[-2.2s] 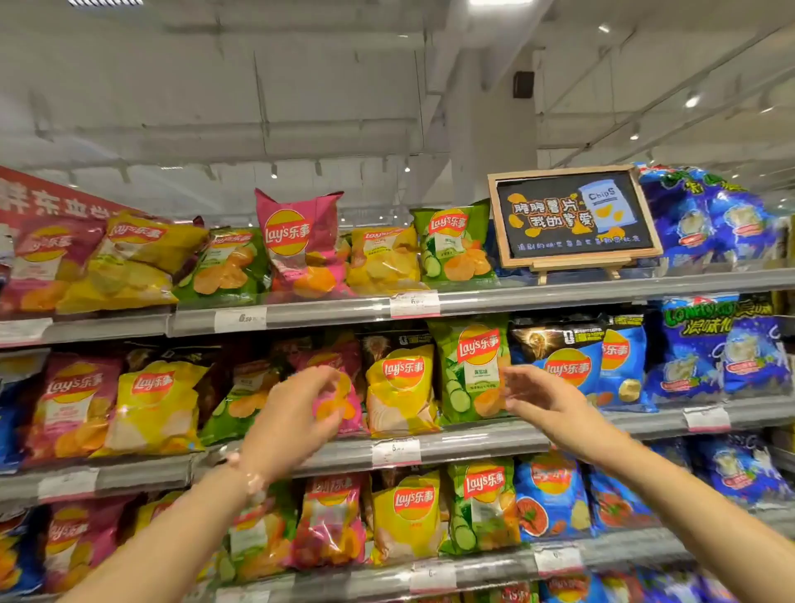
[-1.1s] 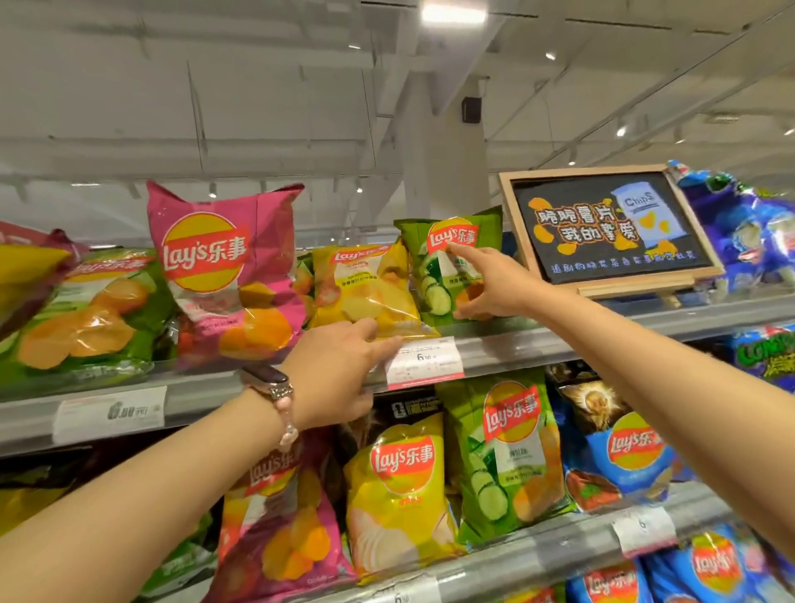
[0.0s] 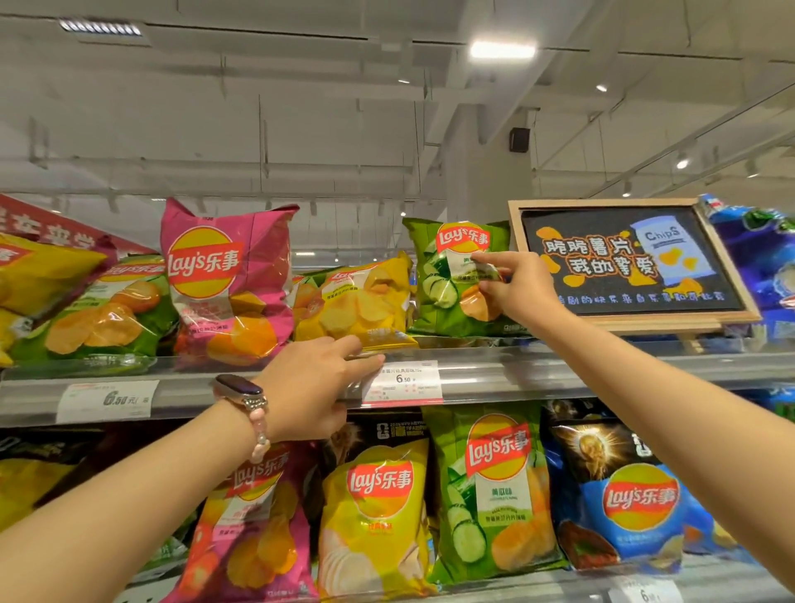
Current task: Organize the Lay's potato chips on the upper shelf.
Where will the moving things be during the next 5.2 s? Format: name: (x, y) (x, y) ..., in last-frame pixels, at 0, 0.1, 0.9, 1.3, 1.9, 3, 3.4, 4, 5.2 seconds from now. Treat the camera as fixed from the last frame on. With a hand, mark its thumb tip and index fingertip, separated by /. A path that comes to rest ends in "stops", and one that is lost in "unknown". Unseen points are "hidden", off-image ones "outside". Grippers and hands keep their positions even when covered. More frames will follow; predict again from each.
green Lay's cucumber chip bag: (460, 277) (463, 273) (451, 251) (437, 246) (424, 224) (380, 202) (275, 224) (258, 288) (276, 300)
pink Lay's tomato chip bag: (227, 283) (227, 283) (227, 283) (227, 283) (227, 283) (136, 193) (51, 192) outside (10, 259)
left hand: (356, 397)/(394, 345) (357, 395)/(393, 343) (446, 272)/(396, 244) (406, 270)/(380, 247) (249, 303)/(166, 262) (164, 214)/(89, 168) (58, 199)/(24, 137) outside outside
right hand: (480, 280)/(475, 254) (483, 277)/(479, 251) (472, 266)/(473, 232) (459, 259)/(484, 238) (426, 244)/(435, 225) (353, 216)/(409, 190) (245, 240)/(307, 201) (239, 321)/(287, 275) (8, 299)/(111, 200)

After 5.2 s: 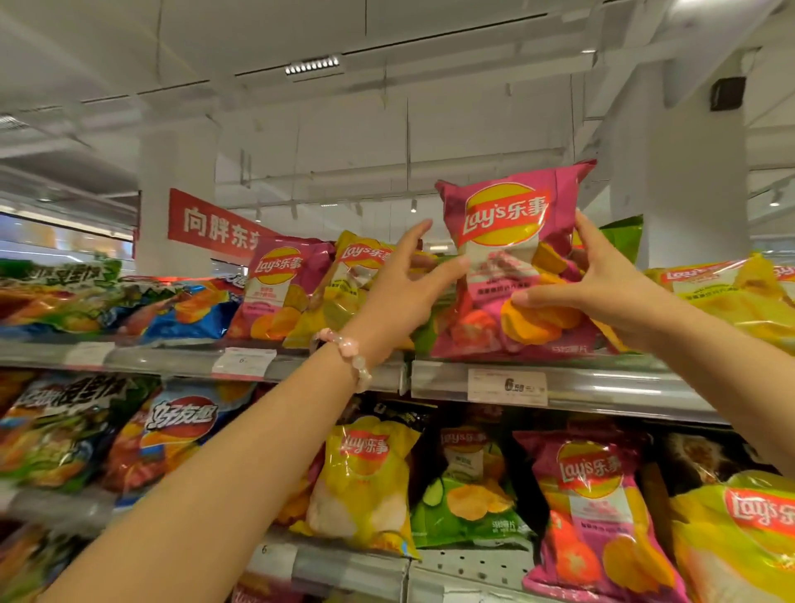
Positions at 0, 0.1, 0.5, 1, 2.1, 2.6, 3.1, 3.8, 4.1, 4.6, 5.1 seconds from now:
pink Lay's tomato chip bag: (515, 264) (522, 252) (502, 237) (509, 228) (376, 271) (381, 289) (385, 274) stops
yellow Lay's chip bag: (354, 288) (354, 288) (369, 294) (359, 276) (234, 239) (251, 242) (281, 255) (482, 231) (638, 221) outside outside
left hand: (467, 253)/(434, 216) (418, 265)/(389, 228) (375, 320)/(343, 257) (358, 290)/(341, 246) (212, 265)/(215, 214) (225, 269)/(231, 214) (270, 288)/(249, 220) (506, 330)/(428, 209) (648, 321)/(582, 195) outside (711, 406)/(768, 327)
right hand: (519, 298)/(532, 207) (521, 283)/(539, 200) (485, 258)/(523, 186) (477, 245)/(528, 179) (346, 290)/(396, 247) (350, 310)/(407, 274) (364, 243)/(399, 224) (432, 251)/(512, 196) (600, 236)/(664, 182) outside outside

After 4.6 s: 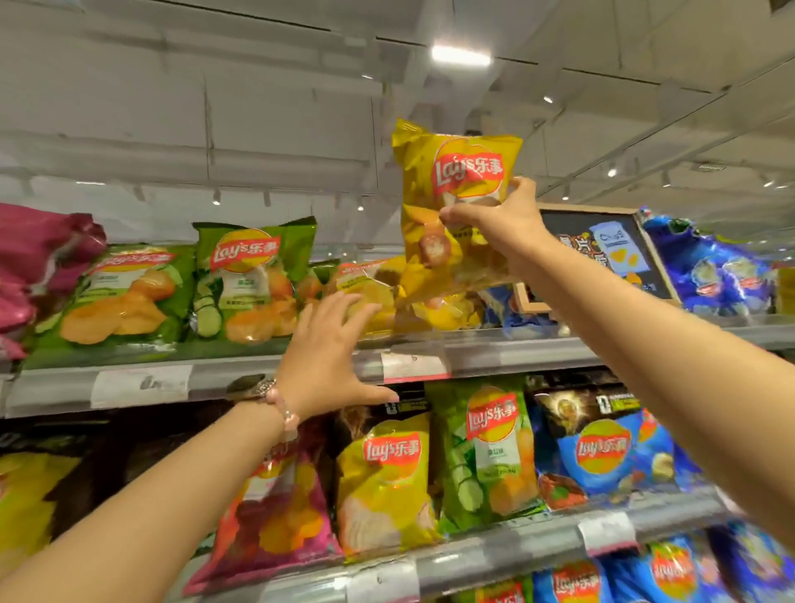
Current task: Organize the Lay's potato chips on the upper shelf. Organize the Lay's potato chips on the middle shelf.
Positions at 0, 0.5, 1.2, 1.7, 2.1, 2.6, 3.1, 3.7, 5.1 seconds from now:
yellow Lay's chip bag: (456, 214) (466, 244) (446, 282) (451, 282) stops
green Lay's cucumber chip bag: (488, 448) (488, 448) (488, 448) (488, 448) (488, 448) (488, 448) (488, 448) (486, 432) (417, 488)
pink Lay's tomato chip bag: (273, 516) (273, 516) (273, 516) (273, 516) (273, 516) (273, 516) (273, 516) (273, 516) (280, 485)
left hand: (401, 396)/(382, 300) (349, 375)/(377, 307) (342, 379)/(377, 311) (342, 380)/(376, 312) (340, 383)/(376, 313) (408, 463)/(405, 404) outside/(411, 480) outside/(409, 479) (308, 514)/(253, 468)
right hand: (438, 207)/(497, 180) (459, 244)/(508, 207) (436, 280)/(479, 252) (436, 287)/(488, 249) (440, 290)/(472, 260) (517, 384)/(522, 347) (460, 484)/(509, 407) (456, 461)/(494, 398) (391, 553)/(430, 446)

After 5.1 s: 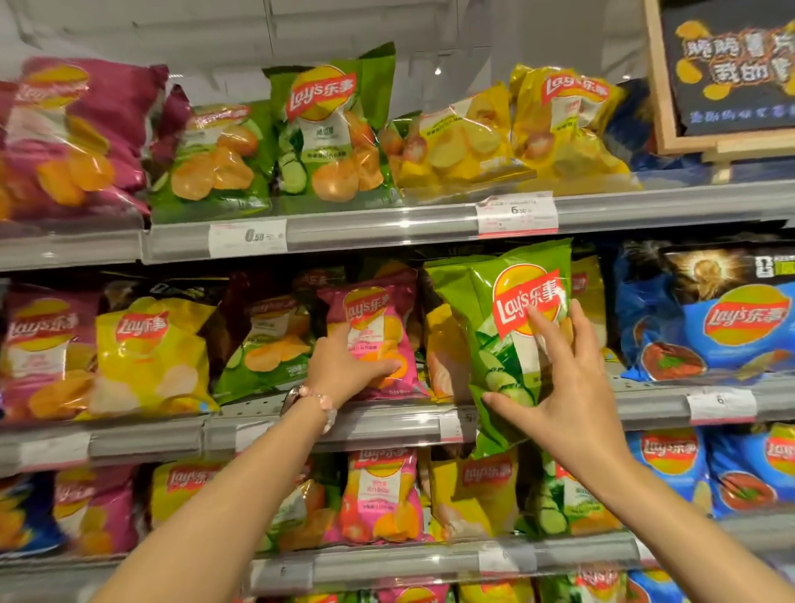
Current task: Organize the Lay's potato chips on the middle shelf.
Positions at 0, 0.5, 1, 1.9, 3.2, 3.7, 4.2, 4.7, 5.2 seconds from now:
green Lay's cucumber chip bag: (512, 342) (441, 345) (360, 320) (353, 331) (363, 335) stops
pink Lay's tomato chip bag: (375, 338) (289, 324) (189, 335) (177, 351) (245, 347) (267, 343) (230, 345) (201, 330) (215, 329)
yellow and black Lay's chip bag: (149, 348) (149, 348) (149, 348) (149, 348) (194, 346) (185, 334) (103, 359) (75, 359) (84, 361)
left hand: (402, 361)/(350, 324) (328, 360)/(299, 299) (231, 376)/(201, 306) (201, 406)/(178, 322) (192, 391)/(133, 317) (156, 367)/(115, 302) (12, 403)/(8, 328) outside outside
right hand: (483, 394)/(528, 302) (405, 384)/(466, 305) (323, 342)/(380, 281) (318, 339)/(374, 303) (230, 370)/(282, 322) (254, 365)/(290, 316) (209, 359)/(248, 313) (160, 345)/(216, 313) (163, 349)/(207, 323)

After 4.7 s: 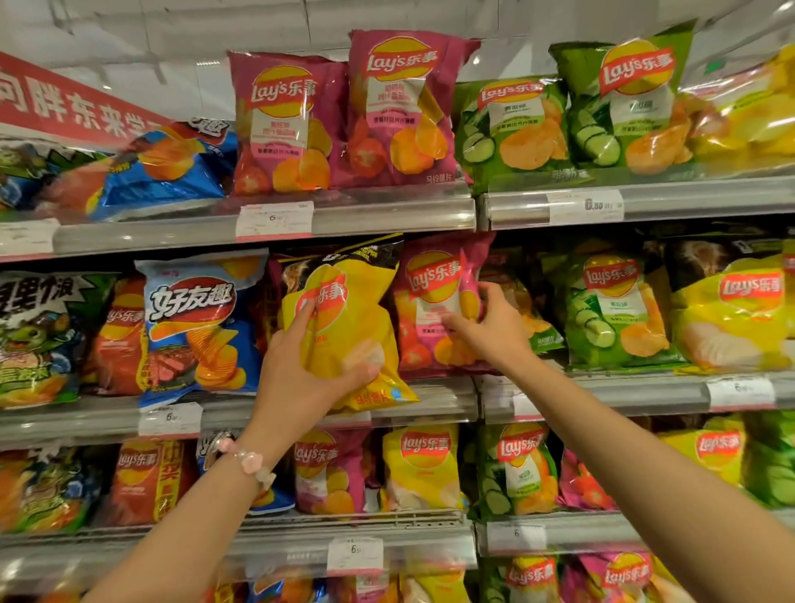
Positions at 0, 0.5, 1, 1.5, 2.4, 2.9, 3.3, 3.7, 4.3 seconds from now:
pink Lay's tomato chip bag: (439, 302) (440, 303) (454, 302) (410, 308) stops
yellow and black Lay's chip bag: (344, 326) (354, 328) (381, 328) (488, 314) (792, 320) outside outside outside outside
left hand: (377, 371)/(316, 294) (382, 379)/(327, 294) (409, 382)/(355, 292) (514, 386)/(468, 280) outside/(707, 302) (728, 411)/(745, 324) (723, 412)/(739, 323) (723, 415)/(733, 324) (724, 416)/(727, 323)
right hand: (441, 312)/(474, 285) (433, 318)/(459, 295) (450, 300)/(467, 282) (469, 324)/(544, 271) outside outside outside outside outside

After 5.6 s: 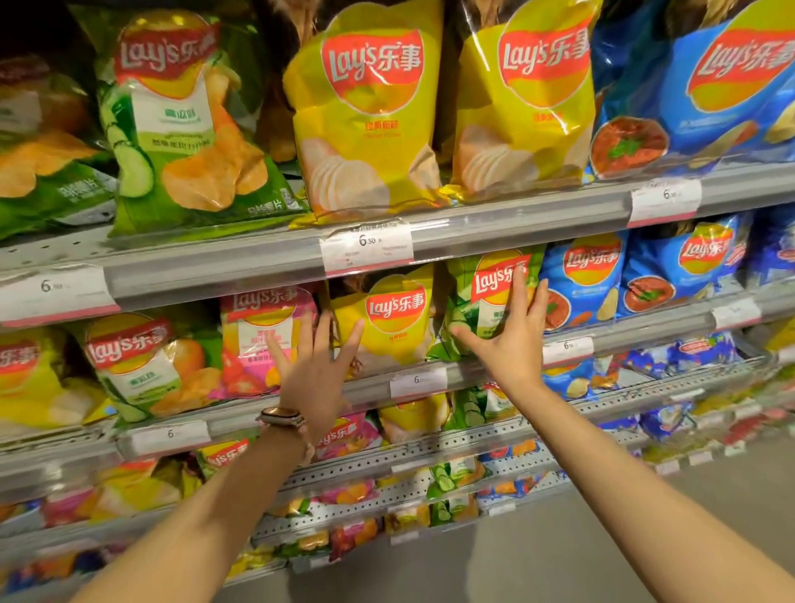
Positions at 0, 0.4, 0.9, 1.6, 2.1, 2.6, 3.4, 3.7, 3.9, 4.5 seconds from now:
green Lay's cucumber chip bag: (491, 298) (494, 298) (486, 323) (436, 377) (408, 378) (386, 359) (263, 362) (240, 348) (242, 337) (253, 339)
pink Lay's tomato chip bag: (267, 338) (267, 338) (267, 338) (277, 335) (256, 351) (222, 370) (4, 436) outside outside outside
left hand: (337, 399)/(352, 325) (342, 390)/(357, 316) (357, 374)/(339, 316) (302, 343)/(230, 324) (276, 358)/(217, 335) (244, 392)/(185, 348) (16, 487)/outside outside (2, 499)/outside outside
right hand: (453, 320)/(521, 263) (471, 307)/(527, 260) (466, 349)/(526, 295) (415, 415)/(477, 349) (390, 417)/(447, 345) (362, 401)/(425, 336) (240, 387)/(306, 327) (219, 350)/(284, 293) (222, 340)/(284, 290) (219, 351)/(295, 295)

